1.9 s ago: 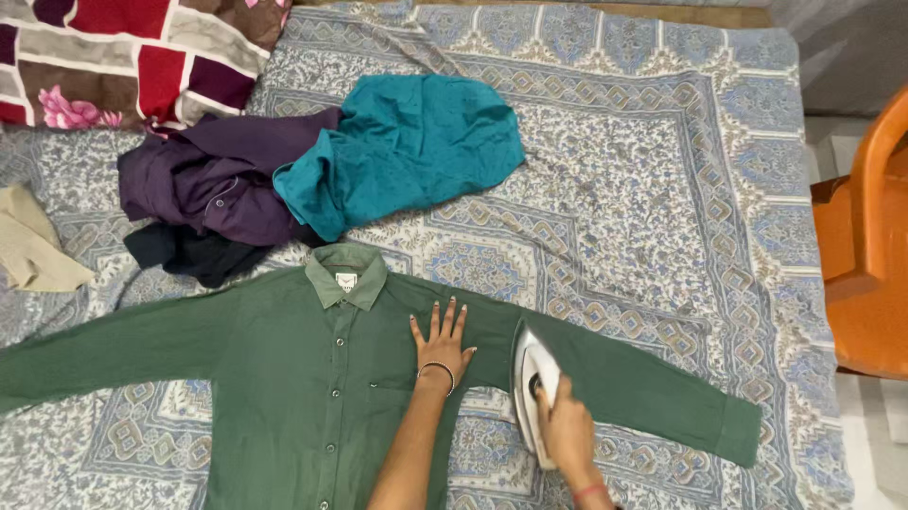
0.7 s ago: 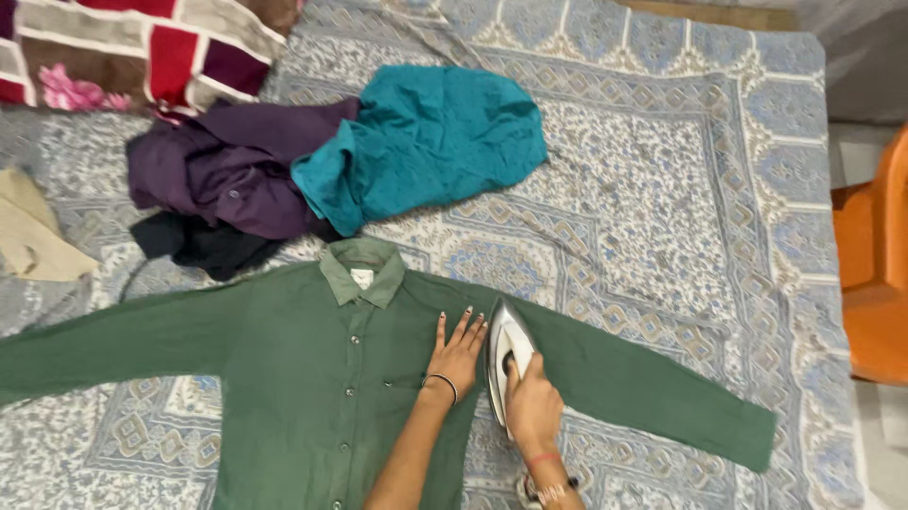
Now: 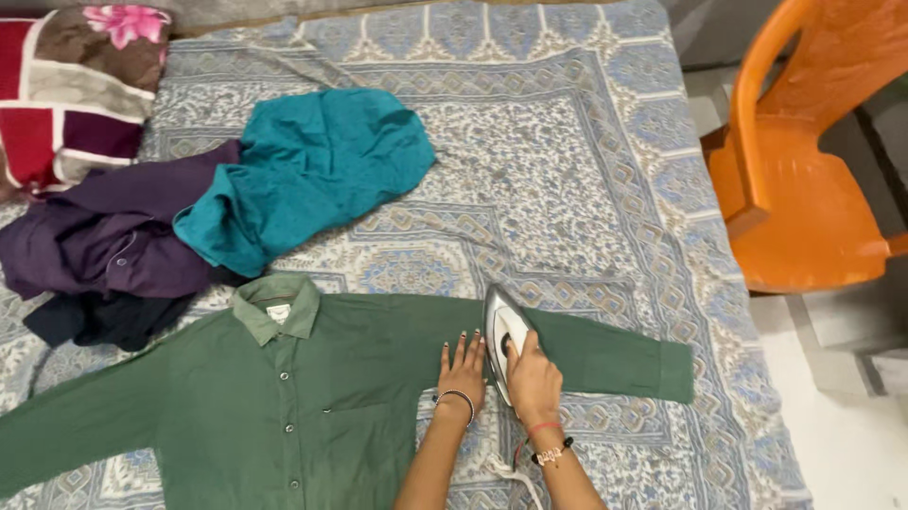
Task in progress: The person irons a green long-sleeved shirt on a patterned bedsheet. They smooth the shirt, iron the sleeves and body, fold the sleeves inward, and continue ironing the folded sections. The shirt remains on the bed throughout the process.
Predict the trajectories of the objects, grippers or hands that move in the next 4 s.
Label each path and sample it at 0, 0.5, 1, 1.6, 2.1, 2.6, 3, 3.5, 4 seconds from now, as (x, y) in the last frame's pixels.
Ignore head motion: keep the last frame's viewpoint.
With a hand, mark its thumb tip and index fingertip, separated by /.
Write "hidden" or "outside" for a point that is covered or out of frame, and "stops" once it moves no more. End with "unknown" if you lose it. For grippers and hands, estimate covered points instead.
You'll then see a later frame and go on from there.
white electric iron: (506, 340) (592, 371) (643, 366) (679, 375) (686, 377) (693, 366) (496, 374) (387, 376) (352, 419)
left hand: (485, 380)/(480, 340) (528, 393)/(537, 353) (580, 397)/(598, 358) (599, 400)/(618, 349) (628, 408)/(639, 359) (574, 422)/(564, 367) (447, 379)/(428, 346) (348, 350)/(356, 322) (353, 301)/(356, 293)
right hand: (513, 345)/(534, 347) (600, 370)/(622, 372) (650, 367)/(669, 374) (687, 379)/(705, 384) (697, 385)/(717, 393) (701, 353)/(726, 356) (505, 382)/(520, 358) (384, 384)/(406, 366) (353, 431)/(380, 410)

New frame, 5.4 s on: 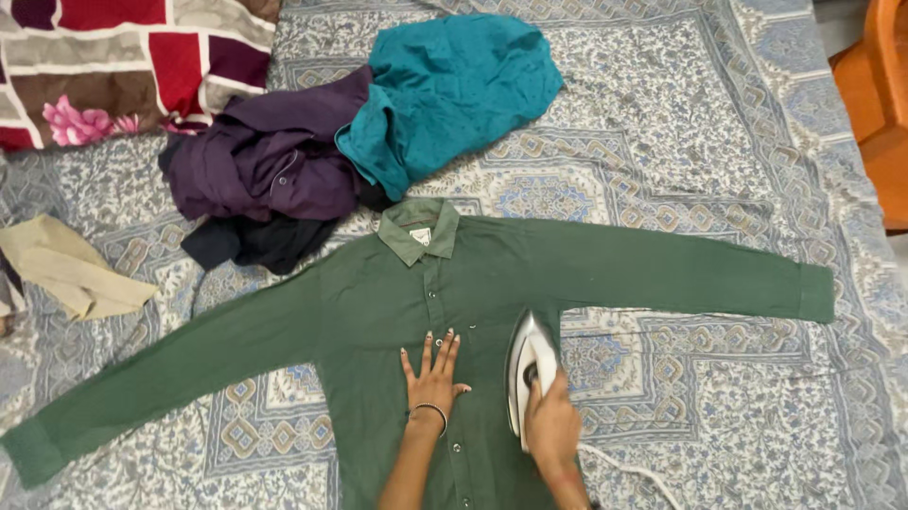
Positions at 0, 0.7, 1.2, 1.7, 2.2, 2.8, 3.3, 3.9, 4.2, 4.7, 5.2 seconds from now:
white electric iron: (531, 374) (508, 455) outside outside outside outside outside outside outside outside outside
left hand: (467, 389)/(454, 336) (469, 468)/(467, 429) outside/(466, 476) outside outside outside outside outside outside outside outside
right hand: (536, 384)/(559, 371) (510, 471)/(529, 449) outside outside outside outside outside outside outside outside outside

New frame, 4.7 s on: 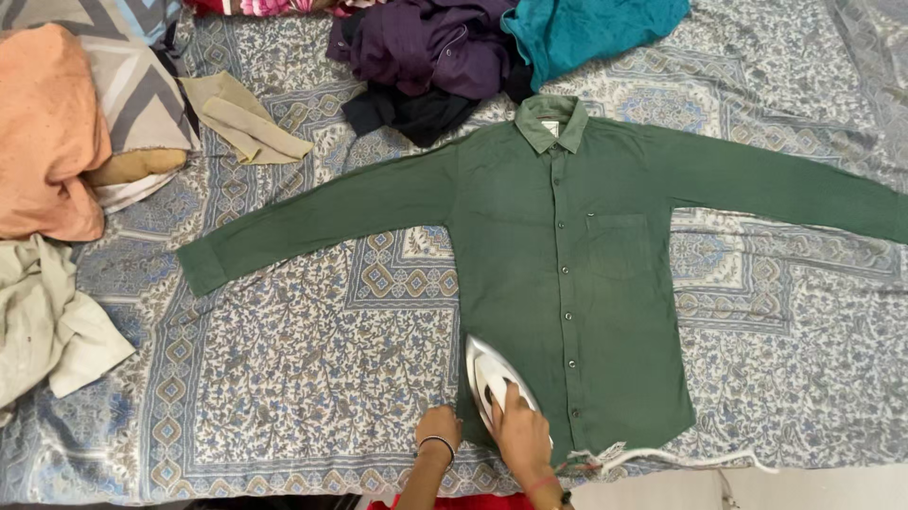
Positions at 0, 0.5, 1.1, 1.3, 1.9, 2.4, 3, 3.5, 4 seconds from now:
white electric iron: (494, 388) (485, 395) (530, 271) (525, 223) (523, 188) (493, 184) (459, 165) (420, 155) (356, 167)
left hand: (458, 418)/(450, 419) (448, 404)/(447, 405) (486, 311)/(488, 277) (480, 285)/(482, 252) (493, 183)/(500, 156) (455, 180)/(440, 150) (417, 177)/(401, 148) (369, 190)/(340, 164) (292, 205)/(260, 187)
right hand: (494, 399)/(510, 384) (489, 416)/(504, 394) (533, 281)/(551, 276) (528, 222)/(545, 228) (526, 188)/(542, 193) (496, 181)/(512, 186) (464, 165)/(482, 153) (423, 154)/(442, 136) (356, 168)/(375, 146)

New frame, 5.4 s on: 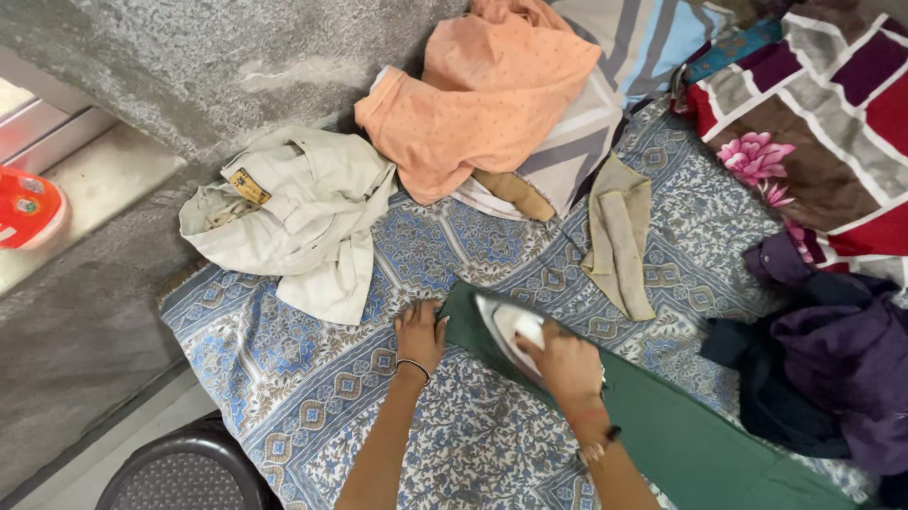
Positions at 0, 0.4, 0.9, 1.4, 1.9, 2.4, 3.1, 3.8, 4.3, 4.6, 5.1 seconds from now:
white electric iron: (516, 336) (495, 323) (499, 329) (560, 367) (639, 415) (679, 463) outside outside outside outside outside
left hand: (445, 320)/(439, 306) (440, 324)/(433, 304) (440, 326)/(435, 304) (506, 348)/(501, 307) (498, 361)/(499, 316) (559, 402)/(543, 330) outside/(716, 509) outside outside/(828, 508) outside/(818, 499) outside/(824, 498)
right hand: (517, 343)/(549, 332) (498, 325)/(531, 313) (503, 335)/(533, 326) (564, 371)/(593, 362) (648, 422)/(680, 420) (682, 469)/(715, 463) outside outside outside outside outside

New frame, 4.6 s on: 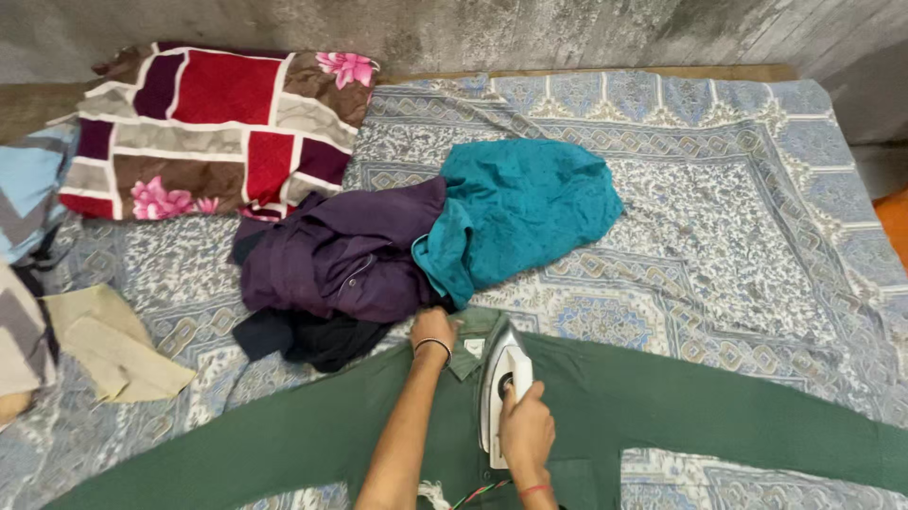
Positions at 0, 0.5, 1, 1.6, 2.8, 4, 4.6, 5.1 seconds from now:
white electric iron: (505, 385) (498, 379) (471, 386) (454, 377) (479, 382) outside outside outside
left hand: (456, 323)/(441, 318) (455, 318)/(443, 314) (428, 356)/(440, 329) (411, 391)/(416, 367) (444, 381)/(451, 343) outside outside outside
right hand: (509, 387)/(529, 397) (501, 384)/(523, 391) (476, 392)/(499, 391) (446, 377)/(471, 374) (483, 381)/(505, 387) outside outside outside

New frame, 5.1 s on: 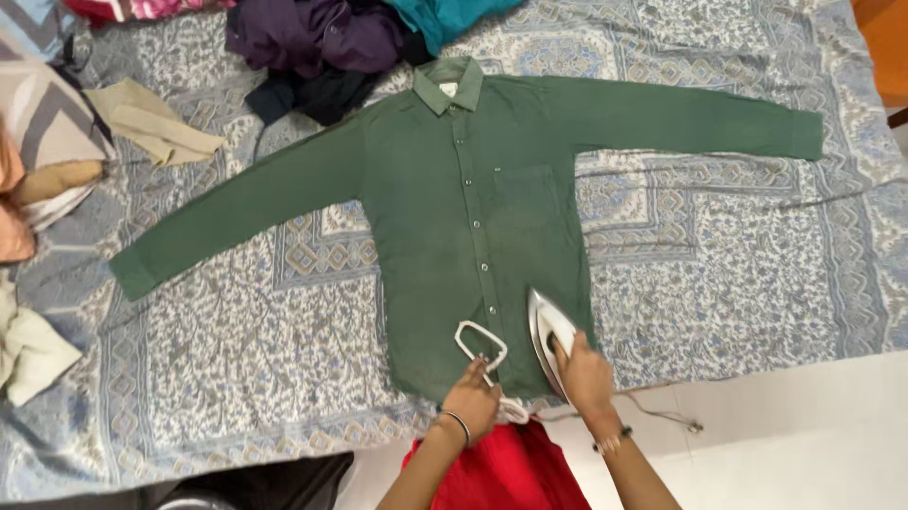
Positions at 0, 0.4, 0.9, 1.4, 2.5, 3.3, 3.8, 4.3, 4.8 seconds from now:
white electric iron: (550, 340) (595, 360) (649, 349) (728, 311) (765, 226) (784, 222) stops
green long-sleeved shirt: (478, 231) (478, 231) (478, 231) (478, 231) (478, 231) (478, 231) (478, 231) (460, 168) (457, 219)
left hand: (491, 407)/(487, 391) (560, 475)/(544, 466) (583, 368)/(580, 361) (595, 350)/(591, 346) (763, 262)/(757, 254) (705, 209)/(712, 191) (724, 176)/(713, 153) (753, 112)/(713, 112) (588, 132)/(583, 135)
right hand: (555, 341)/(575, 343) (597, 367)/(618, 369) (657, 350)/(674, 355) (741, 315)/(751, 319) (765, 263)/(758, 253) (837, 192)/(831, 183) (766, 156)/(784, 144) (750, 121)/(746, 119) (637, 149)/(620, 168)

